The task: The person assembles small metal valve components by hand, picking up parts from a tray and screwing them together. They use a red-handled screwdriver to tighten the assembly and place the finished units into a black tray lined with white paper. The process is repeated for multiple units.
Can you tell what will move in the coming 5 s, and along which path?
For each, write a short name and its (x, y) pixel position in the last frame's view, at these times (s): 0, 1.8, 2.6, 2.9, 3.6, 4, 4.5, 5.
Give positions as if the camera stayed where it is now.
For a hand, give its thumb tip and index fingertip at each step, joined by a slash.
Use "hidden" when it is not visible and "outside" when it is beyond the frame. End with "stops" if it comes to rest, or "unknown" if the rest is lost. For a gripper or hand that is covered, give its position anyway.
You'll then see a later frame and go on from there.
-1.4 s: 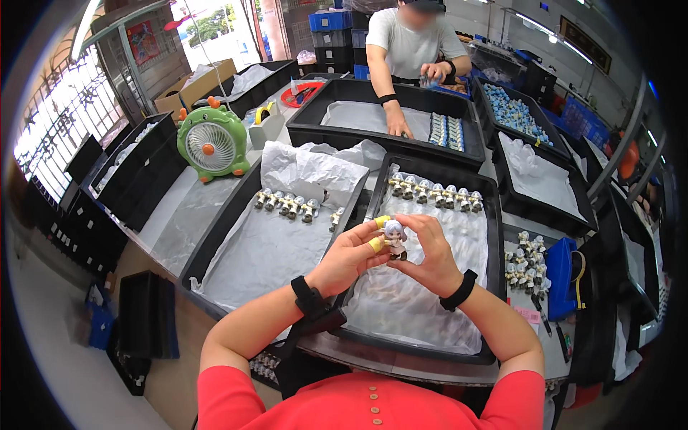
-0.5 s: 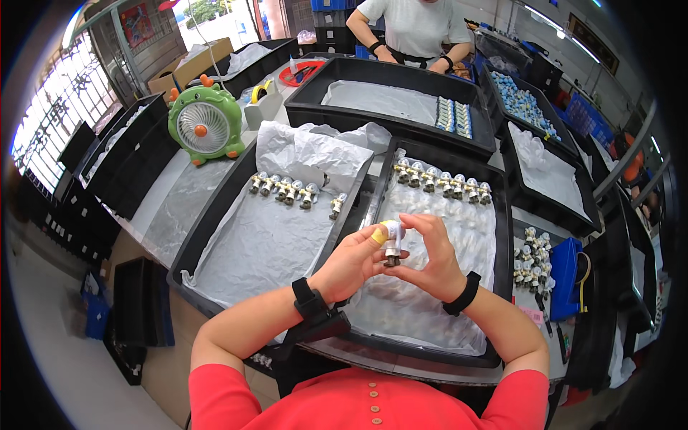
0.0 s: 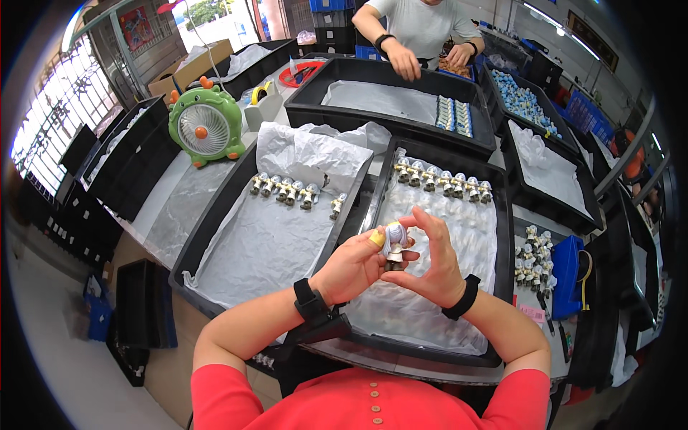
small white and gold figurine: (396, 246) (317, 188) (322, 203) stops
white tissue paper sheet: (313, 155) (313, 155) (313, 155) (313, 155) (311, 150) (300, 150) (300, 142) (283, 147)
left hand: (379, 226)/(406, 229) (319, 191)/(310, 183) (314, 155)/(309, 151) (288, 124)/(286, 116) (283, 116)/(263, 124) (272, 136)/(272, 132) (267, 154)/(273, 146) (252, 169)/(258, 152)
right hand: (388, 277)/(415, 208) (407, 253)/(409, 220) (412, 244)/(414, 219) (414, 247)/(415, 222) (409, 255)/(408, 233) (409, 253)/(407, 236) (407, 252)/(403, 242) (403, 253)/(400, 246)

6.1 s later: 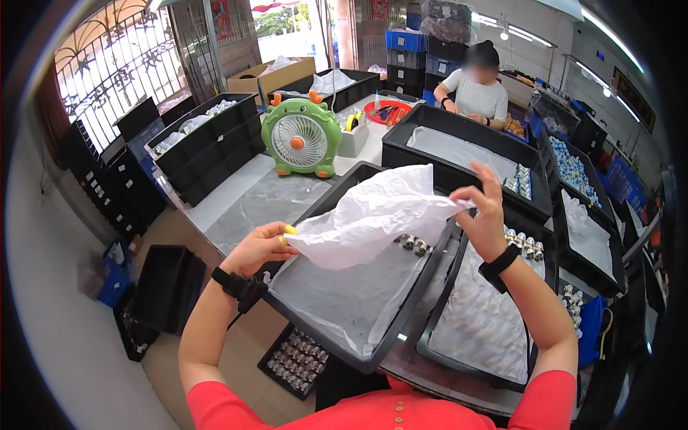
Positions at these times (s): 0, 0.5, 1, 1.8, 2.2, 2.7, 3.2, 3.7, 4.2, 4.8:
white tissue paper sheet: (371, 218) (348, 272) (347, 293) (332, 278) (333, 275) (339, 271) stops
small white and gold figurine: (519, 243) (519, 243) (519, 243) (519, 243) (519, 243) (519, 243) (517, 241) (512, 231) (479, 262) (480, 264)
left hand: (289, 239)/(298, 234) (276, 260)/(278, 230) (362, 216)/(368, 191) (405, 281)/(414, 267) (402, 269)/(415, 261) (402, 275)/(414, 264) (396, 281)/(409, 270) (456, 259)/(465, 239) (474, 274)/(470, 243) (469, 278)/(472, 247)
right hand: (455, 215)/(457, 191) (351, 371)/(344, 357) (393, 293)/(403, 277) (426, 336)/(421, 318) (465, 322)/(459, 306) (508, 263)/(509, 258) (520, 250)/(519, 230) (512, 246)/(515, 216) (474, 284)/(483, 244) (475, 287)/(481, 245)

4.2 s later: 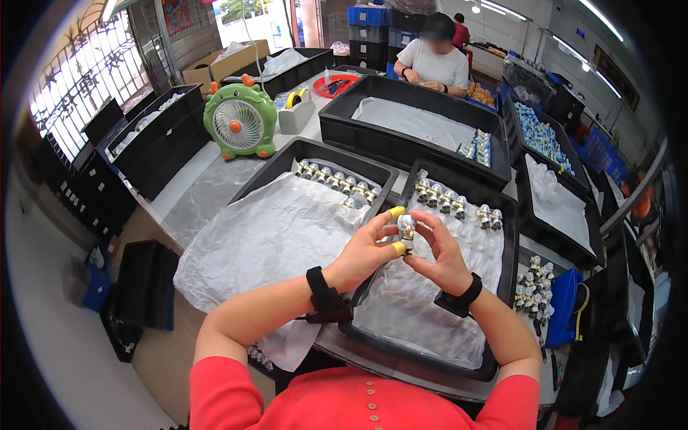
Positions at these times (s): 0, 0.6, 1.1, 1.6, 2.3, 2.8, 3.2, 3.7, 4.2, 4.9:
small white and gold figurine: (406, 233) (408, 233) (417, 236) (432, 226) (413, 229) (411, 230) stops
left hand: (404, 247)/(403, 212) (397, 252)/(405, 217) (399, 262)/(396, 223) (404, 249)/(410, 212) (399, 250)/(405, 219) (396, 250)/(403, 219) (401, 247)/(406, 221) (403, 250)/(407, 222) (404, 252)/(407, 221) (399, 236)/(405, 223)
right hand: (408, 258)/(414, 213) (410, 261)/(414, 214) (410, 260)/(418, 215) (418, 250)/(429, 202) (413, 254)/(419, 215) (411, 254)/(418, 216) (409, 255)/(417, 217) (410, 255)/(418, 216) (409, 256)/(421, 211) (408, 260)/(422, 222)

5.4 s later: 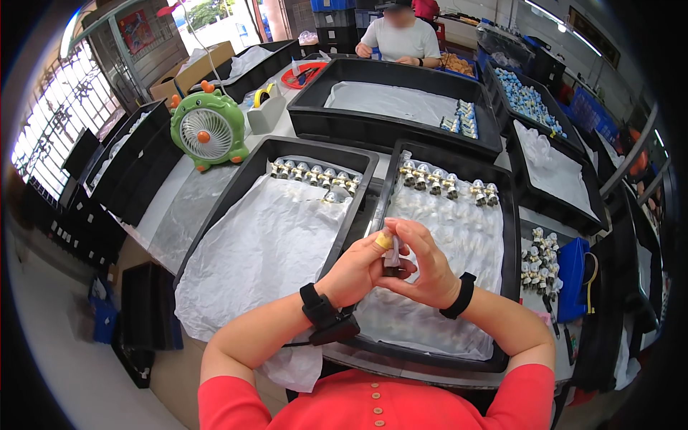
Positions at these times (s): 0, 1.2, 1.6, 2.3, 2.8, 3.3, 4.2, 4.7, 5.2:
small white and gold figurine: (390, 254) (396, 233) (403, 242) (401, 247) (404, 244) (405, 244) (395, 238) (312, 174) (341, 228)
left hand: (381, 227)/(406, 231) (391, 245)/(390, 213) (394, 252)/(394, 217) (396, 256)/(391, 214) (402, 262)/(392, 214) (402, 266)/(396, 217) (393, 246)/(393, 215) (325, 178)/(320, 166) (345, 233)/(342, 229)
right hand: (384, 278)/(393, 227) (402, 253)/(403, 214) (407, 247)/(401, 218) (412, 250)/(396, 225) (412, 249)/(400, 219) (408, 244)/(401, 219) (398, 254)/(403, 220) (412, 240)/(414, 209) (415, 236)/(414, 209)

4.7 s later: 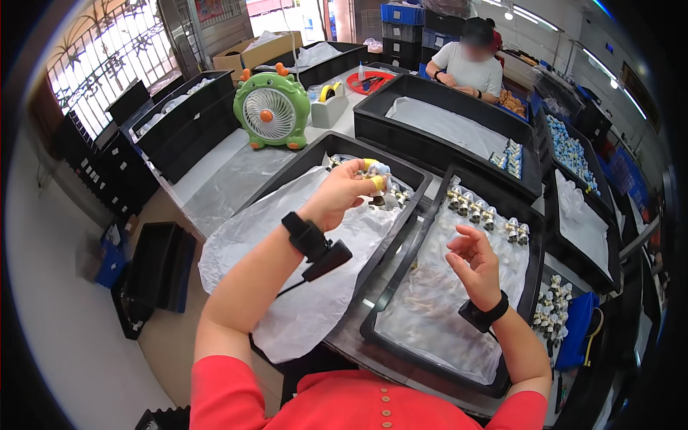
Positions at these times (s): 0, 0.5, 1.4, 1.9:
small white and gold figurine: (376, 176) (381, 234) (381, 237) (375, 240)
left hand: (386, 183)/(381, 171) (383, 239)/(381, 235) (379, 241)/(373, 227) (397, 215)/(399, 202)
right hand: (449, 257)/(457, 229) (452, 255)/(456, 230) (453, 255)/(451, 242) (480, 224)/(485, 206)

